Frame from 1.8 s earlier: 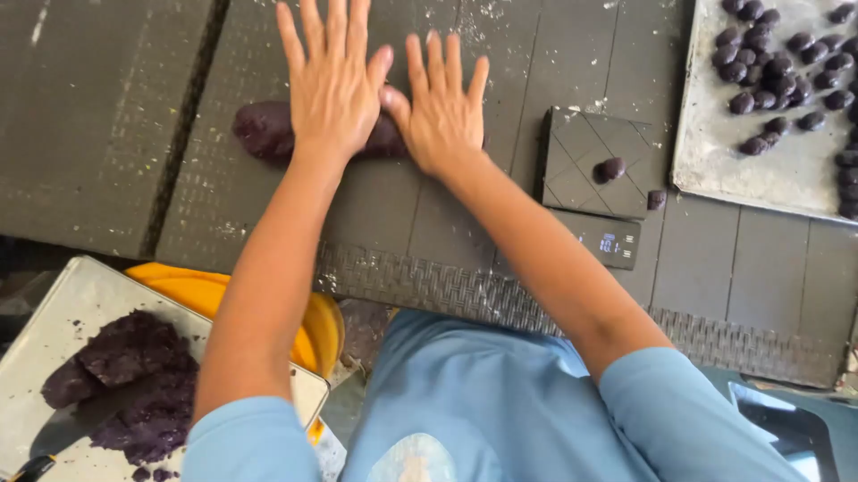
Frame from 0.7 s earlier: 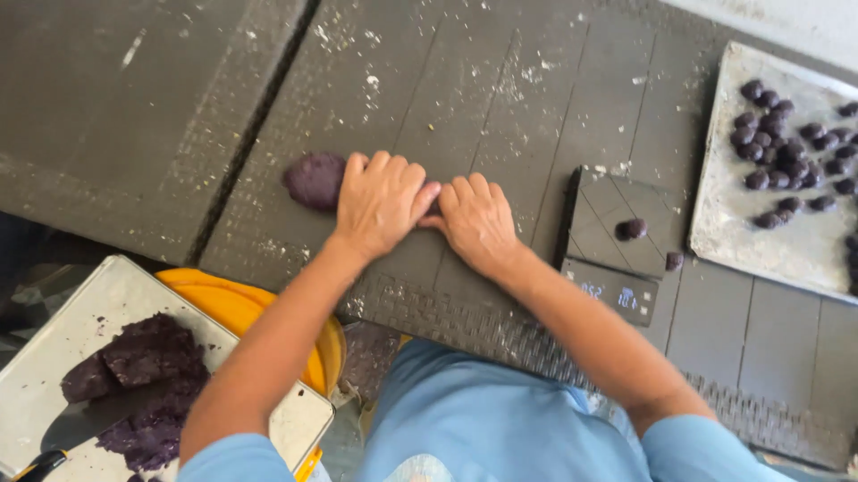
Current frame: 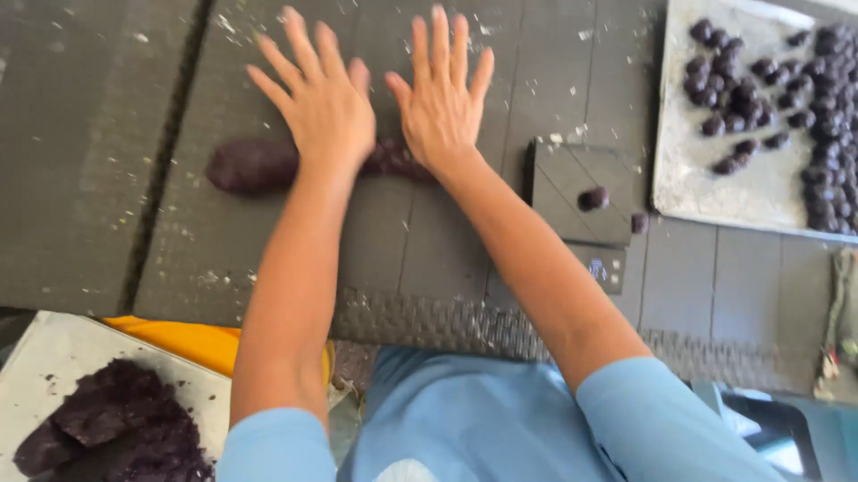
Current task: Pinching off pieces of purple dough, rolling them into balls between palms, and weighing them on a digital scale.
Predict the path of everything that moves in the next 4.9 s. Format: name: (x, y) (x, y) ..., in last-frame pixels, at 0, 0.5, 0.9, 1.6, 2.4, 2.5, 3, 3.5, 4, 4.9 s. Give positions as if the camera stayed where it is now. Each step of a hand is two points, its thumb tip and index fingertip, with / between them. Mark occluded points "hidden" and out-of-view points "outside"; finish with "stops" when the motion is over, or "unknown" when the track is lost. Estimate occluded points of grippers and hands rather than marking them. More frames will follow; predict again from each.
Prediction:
purple dough log: (328, 162) (329, 239) (327, 190) (337, 233) (344, 250) (347, 251) (425, 268) stops
purple dough ball: hidden hidden hidden hidden hidden hidden hidden (582, 231) (599, 233) (633, 238)
left hand: (358, 66)/(320, 26) (407, 247)/(409, 196) (400, 148)/(391, 96) (518, 148)/(504, 99) (471, 243)/(467, 247) (472, 239)/(470, 246) (528, 232)/(581, 216) (573, 217)/(586, 199) (609, 219)/(622, 205) (472, 276)/(515, 239)
right hand: (391, 76)/(419, 22) (402, 249)/(412, 194) (381, 190)/(415, 117) (810, 312)/(772, 226) (478, 252)/(491, 256) (506, 244)/(510, 253) (466, 363)/(432, 222) (609, 211)/(618, 188) (600, 217)/(626, 174) (496, 397)/(402, 278)

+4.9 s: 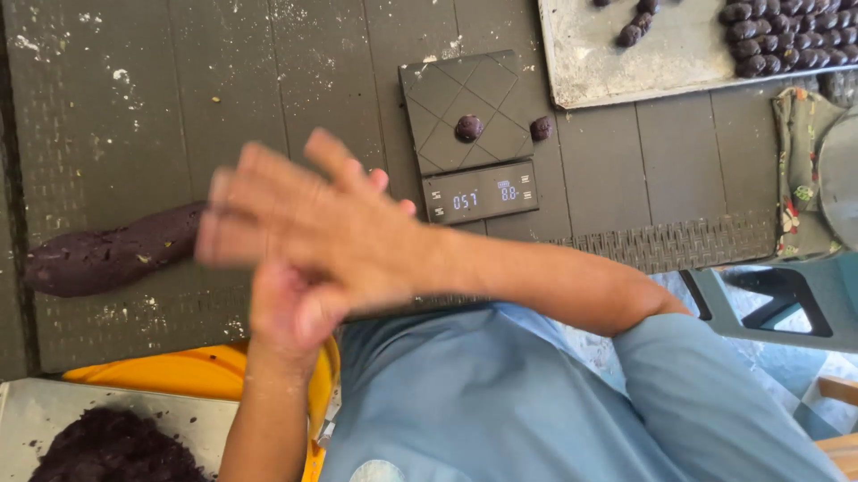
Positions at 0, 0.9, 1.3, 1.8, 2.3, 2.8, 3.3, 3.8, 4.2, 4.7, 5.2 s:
purple dough log: (174, 234) (159, 225) (135, 224) (135, 224) (135, 224) (149, 228) (159, 231) (160, 225) (160, 225) (160, 225) (172, 227)
purple dough ball: (468, 129) (249, 185) (267, 195) (339, 157) (403, 124) (460, 93) (460, 93) (460, 93) hidden hidden hidden
purple dough ball: hidden hidden hidden hidden hidden hidden hidden hidden (401, 137) (455, 105) (455, 105)
left hand: (286, 221)/(345, 168) (228, 161)/(247, 147) (247, 170)/(269, 142) (306, 169)/(383, 138) (393, 131)/(402, 110) (312, 176)/(311, 164) (309, 179)/(313, 186) (312, 159)/(396, 126) (347, 120)/(391, 115) (271, 152)/(274, 126) (299, 185)/(297, 193)
right hand: (304, 343)/(198, 245) (342, 184)/(340, 167) (344, 159)/(345, 157) (265, 392)/(158, 248) (448, 108)/(445, 76) (343, 230)/(334, 171) (349, 186)/(358, 185) (298, 394)/(201, 294) (430, 116)/(433, 76) (329, 188)/(333, 154) (328, 192)/(343, 196)

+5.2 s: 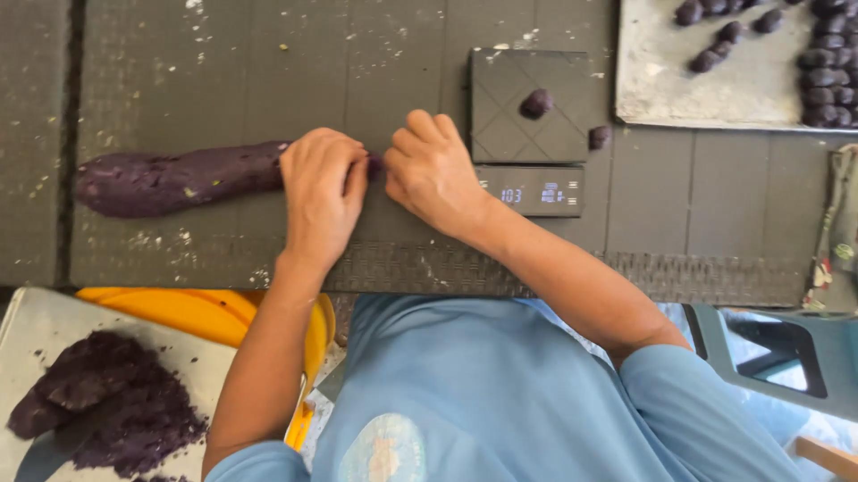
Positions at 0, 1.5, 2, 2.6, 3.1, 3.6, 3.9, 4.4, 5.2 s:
purple dough log: (235, 171) (226, 174) (226, 174) (226, 174) (226, 174) (200, 171) (209, 166) (209, 166) (198, 169)
purple dough ball: (536, 103) hidden (284, 192) (413, 170) (460, 145) (511, 118) (511, 118) (505, 95) hidden
purple dough ball: hidden hidden (502, 135) hidden hidden (247, 178) hidden hidden (544, 107)
left hand: (363, 154)/(361, 161) (457, 129)/(466, 112) (271, 176)/(301, 136) (379, 145)/(417, 135) (527, 111)/(527, 91) (233, 154)/(254, 149) (304, 152)/(386, 122) (472, 127)/(480, 96) (345, 157)/(344, 155)
right hand: (389, 167)/(403, 173) (458, 129)/(481, 88) (349, 131)/(349, 107) (452, 161)/(469, 113) (509, 112)/(529, 52) (317, 187)/(328, 161) (278, 374)/(189, 252) (501, 106)/(503, 85) (348, 162)/(363, 163)

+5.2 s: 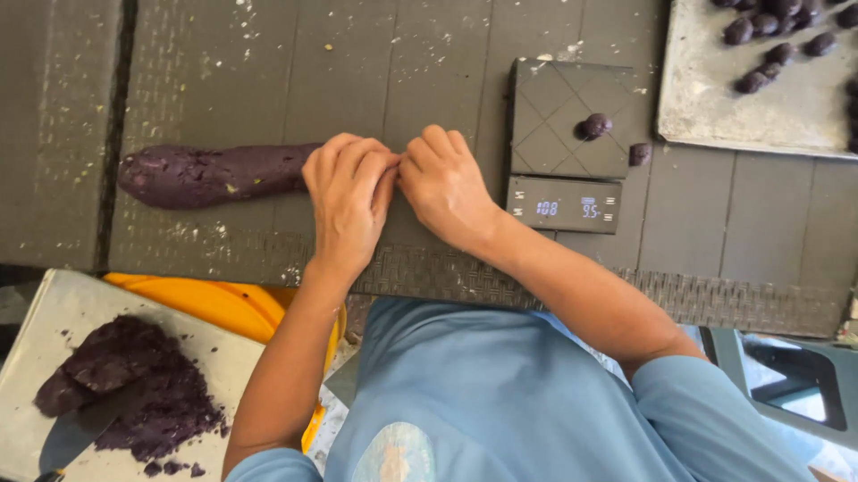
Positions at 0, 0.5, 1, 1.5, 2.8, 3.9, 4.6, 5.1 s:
purple dough ball: hidden hidden hidden (587, 125) (605, 126) hidden hidden hidden
purple dough ball: hidden hidden hidden hidden hidden (570, 152) (570, 152) (610, 153)
left hand: (396, 164)/(395, 162) (421, 111)/(402, 63) (467, 139)/(552, 149) (561, 134)/(590, 107) (474, 143)/(543, 142) (384, 142)/(373, 138) (368, 294)/(455, 130) (616, 168)/(640, 112)
right hand: (397, 168)/(410, 170) (425, 182)/(413, 120) (367, 346)/(321, 232) (700, 11)/outside (446, 266)/(401, 110) (435, 135)/(439, 117) (353, 321)/(318, 132) (601, 146)/(612, 126)

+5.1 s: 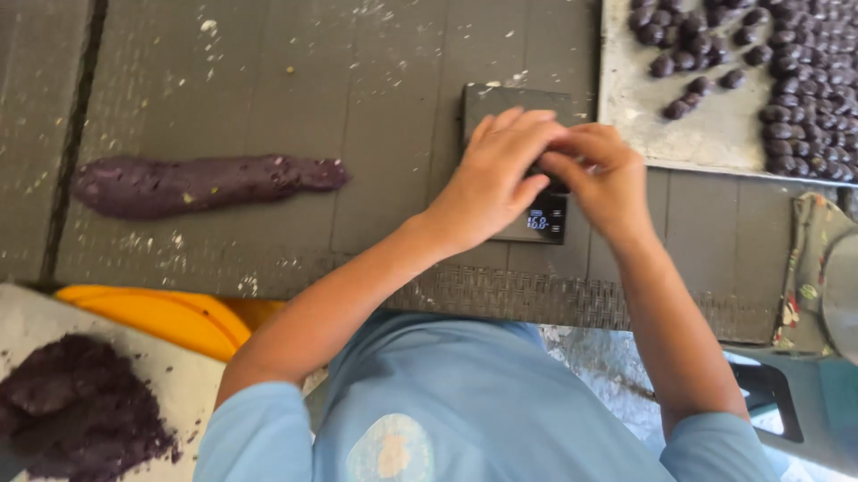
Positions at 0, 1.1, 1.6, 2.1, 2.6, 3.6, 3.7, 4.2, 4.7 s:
purple dough log: (210, 182) (210, 182) (210, 182) (193, 184) (192, 181) (225, 168) (225, 168) (178, 180) (191, 174)
purple dough ball: hidden hidden hidden hidden hidden (450, 199) (463, 191) (523, 152) (523, 152)
left hand: (553, 179)/(567, 128) (309, 159)/(390, 138) (495, 172)/(496, 141) (327, 152)/(321, 142) (313, 171)/(308, 173) (427, 156)/(468, 160) (478, 164)/(490, 143) (275, 138)/(285, 117) (285, 158)/(291, 163)
right hand: (540, 160)/(549, 142) (259, 370)/(188, 252) (542, 175)/(543, 149) (330, 203)/(330, 140) (331, 184)/(346, 185) (478, 178)/(474, 107) (513, 155)/(521, 128) (305, 198)/(312, 142) (329, 164)/(333, 165)

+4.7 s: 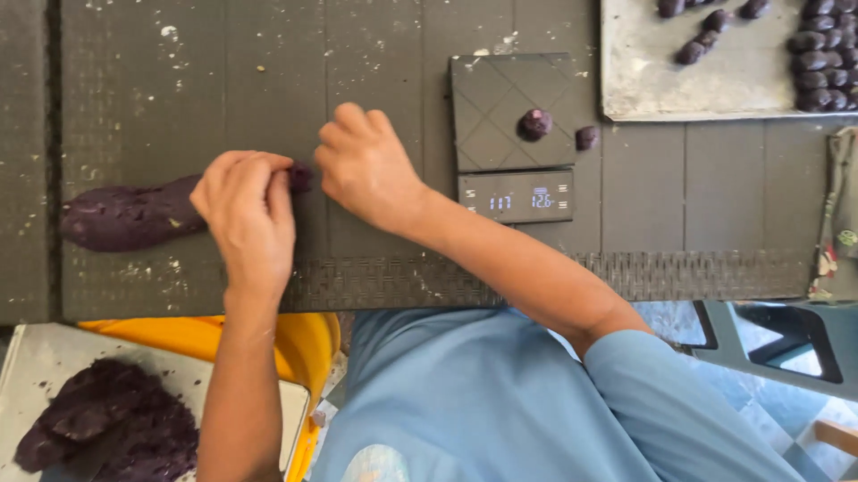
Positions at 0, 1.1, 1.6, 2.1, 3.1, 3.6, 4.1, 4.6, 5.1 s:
purple dough log: (185, 205) (192, 205) (192, 205) (169, 210) (173, 216) (152, 218) (183, 212) stops
purple dough ball: (535, 125) (541, 117) (388, 152) (210, 192) (526, 112) (509, 140) (509, 140) (509, 140) (536, 123)
purple dough ball: hidden (504, 127) (519, 110) (519, 110) (555, 86) (211, 192) (298, 168) (397, 141) (510, 110)
left hand: (281, 169)/(287, 174) (533, 131)/(536, 84) (396, 139)/(410, 127) (222, 195)/(222, 173) (518, 136)/(514, 84) (174, 167)/(189, 142) (293, 138)/(307, 108) (367, 182)/(398, 164) (525, 119)/(534, 76)
right hand: (327, 167)/(331, 168) (540, 129)/(546, 105) (394, 161)/(411, 121) (291, 169)/(293, 164) (544, 82)/(551, 78) (297, 191)/(296, 166) (302, 155)/(298, 161) (353, 282)/(297, 130) (530, 131)/(539, 110)

